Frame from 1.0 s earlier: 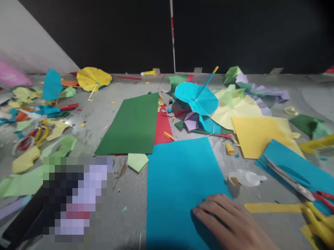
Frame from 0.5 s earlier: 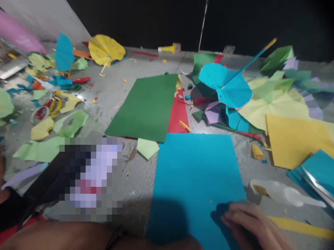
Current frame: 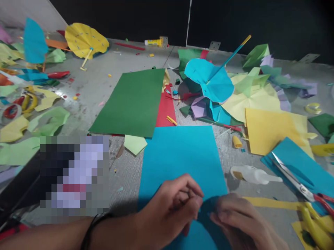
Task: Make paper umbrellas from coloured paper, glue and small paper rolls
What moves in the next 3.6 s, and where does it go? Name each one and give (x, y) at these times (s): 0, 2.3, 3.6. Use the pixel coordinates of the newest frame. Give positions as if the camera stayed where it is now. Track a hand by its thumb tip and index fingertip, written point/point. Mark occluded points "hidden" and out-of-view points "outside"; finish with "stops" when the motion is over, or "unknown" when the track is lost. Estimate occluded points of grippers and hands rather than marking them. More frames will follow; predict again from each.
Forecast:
left hand: (207, 204)/(202, 208) (196, 190)/(191, 193) (201, 195)/(197, 198)
right hand: (227, 220)/(214, 216) outside (235, 235)/(223, 238)

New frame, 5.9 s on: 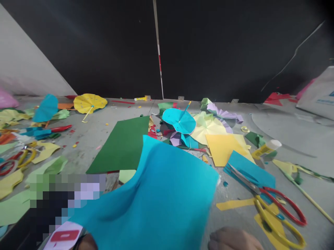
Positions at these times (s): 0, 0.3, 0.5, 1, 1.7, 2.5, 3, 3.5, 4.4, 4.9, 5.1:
large blue paper sheet: hidden (162, 206) (156, 204) (169, 212) (177, 207) (160, 203) (188, 198) (188, 210) (188, 212) (187, 216) (188, 216)
small white glue bottle: (213, 181) (213, 181) (213, 181) (217, 177) (223, 171) stops

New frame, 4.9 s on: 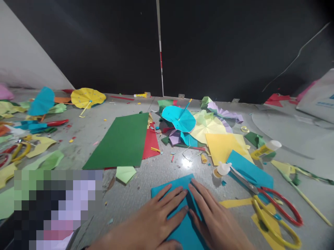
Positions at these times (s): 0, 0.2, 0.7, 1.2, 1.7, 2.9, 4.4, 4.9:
large blue paper sheet: (184, 214) (185, 214) (185, 214) (185, 215) (180, 206) (117, 129) stops
dark green paper sheet: (121, 142) (121, 142) (121, 142) (121, 142) (121, 142) (121, 142) hidden (168, 199)
left hand: outside/(191, 210) (184, 246)/(191, 203) (183, 248)/(190, 205) outside/(190, 206) (178, 220)/(183, 190) (101, 105)/(97, 104) unknown
right hand: (193, 208)/(188, 187) (195, 207)/(189, 188) (196, 206)/(190, 194) (196, 208)/(189, 193) (185, 245)/(178, 217) outside/(185, 233) (200, 237)/(200, 200) (200, 206)/(198, 218)

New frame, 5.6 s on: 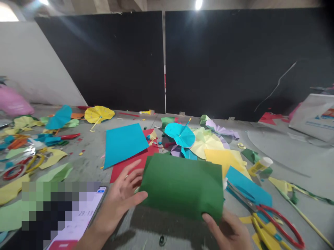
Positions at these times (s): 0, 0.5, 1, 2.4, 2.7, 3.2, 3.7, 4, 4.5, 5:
dark green paper sheet: (182, 186) (174, 209) (176, 221) (170, 244) (168, 242) (167, 243) (166, 244) (165, 240) (183, 226) (180, 227)
left hand: (147, 188)/(141, 162) (152, 188)/(149, 175) (157, 191)/(155, 186) (169, 213)/(163, 211) (168, 210)/(162, 207) (165, 202)/(163, 207) (165, 204)/(163, 207) (161, 199)/(158, 202) (152, 187)/(145, 188) (150, 186)/(144, 188)
right hand: (203, 217)/(201, 213) (200, 214)/(193, 208) (201, 209)/(199, 219) (195, 230)/(196, 240) (193, 237)/(195, 242) (194, 233)/(194, 238) (194, 232)/(194, 241) (196, 224)/(196, 228) (214, 204)/(219, 197) (212, 204)/(215, 197)

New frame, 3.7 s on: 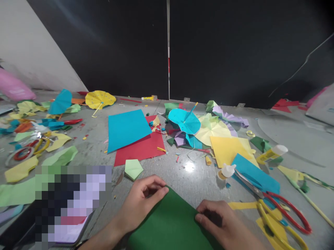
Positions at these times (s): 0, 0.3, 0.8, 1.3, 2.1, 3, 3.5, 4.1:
dark green paper sheet: (170, 224) (168, 221) (186, 210) (183, 210) (182, 210) (176, 220) (173, 219) (175, 224)
left hand: (168, 187)/(166, 190) (164, 182)/(161, 185) (155, 170)/(148, 171) (153, 170)/(148, 171) (152, 172)/(148, 172) (152, 187)/(154, 194) (149, 186)/(152, 192) (178, 205)/(182, 203)
right hand: (197, 213)/(197, 221) (200, 206)/(199, 210) (221, 190)/(226, 183) (218, 189)/(222, 183) (216, 188)/(220, 184) (203, 194)/(205, 196) (203, 197)/(202, 199) (204, 197)/(203, 197)

